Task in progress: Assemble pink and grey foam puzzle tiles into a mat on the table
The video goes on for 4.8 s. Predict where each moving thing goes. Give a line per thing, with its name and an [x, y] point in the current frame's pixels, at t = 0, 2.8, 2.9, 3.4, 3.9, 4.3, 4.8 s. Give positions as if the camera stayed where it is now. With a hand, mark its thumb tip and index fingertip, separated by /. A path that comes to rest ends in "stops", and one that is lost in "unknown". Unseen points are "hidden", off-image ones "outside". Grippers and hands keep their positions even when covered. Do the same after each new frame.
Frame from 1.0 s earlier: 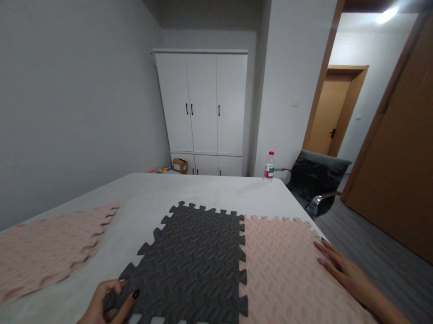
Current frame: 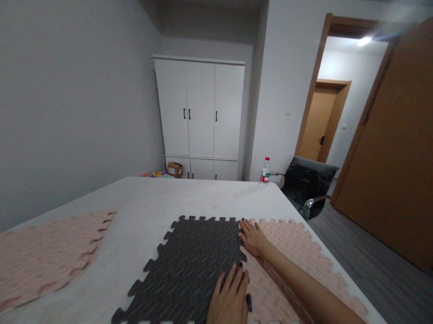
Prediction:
dark grey foam puzzle tile: [195, 262] [202, 253] stops
pink foam puzzle tile: [44, 250] [263, 202] stops
left hand: [242, 298]/[250, 275] [243, 214]/[240, 211] [244, 214]/[241, 211] [250, 217]/[246, 214] [250, 217]/[246, 213] [248, 217]/[246, 212] [256, 218]/[262, 216]

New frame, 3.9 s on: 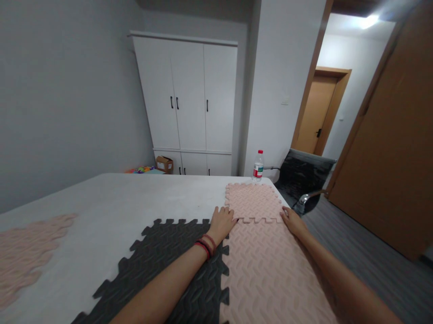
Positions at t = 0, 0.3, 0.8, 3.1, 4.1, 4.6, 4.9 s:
pink foam puzzle tile: [18, 251] [18, 251] [18, 251] [79, 193] [198, 201] stops
left hand: [237, 220]/[232, 215] [234, 220]/[232, 214] [243, 222]/[250, 218] [52, 225]/[51, 222] [173, 225]/[175, 208] [175, 222]/[175, 207] [175, 219]/[175, 208]
right hand: [282, 213]/[283, 208] [279, 215]/[282, 208] [263, 216]/[274, 206] [266, 205]/[263, 203] [219, 218]/[220, 211] [217, 221]/[217, 213] [219, 218]/[219, 210]

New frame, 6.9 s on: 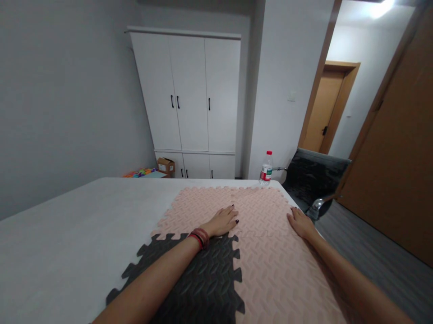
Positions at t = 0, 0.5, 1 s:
left hand: [237, 221]/[239, 211] [237, 201]/[236, 195] [237, 199]/[236, 192]

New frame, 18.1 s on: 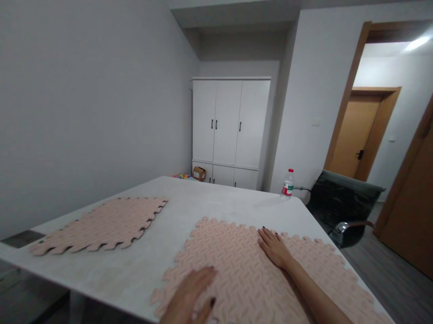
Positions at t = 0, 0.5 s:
left hand: [207, 295]/[216, 276] [138, 236]/[129, 240]

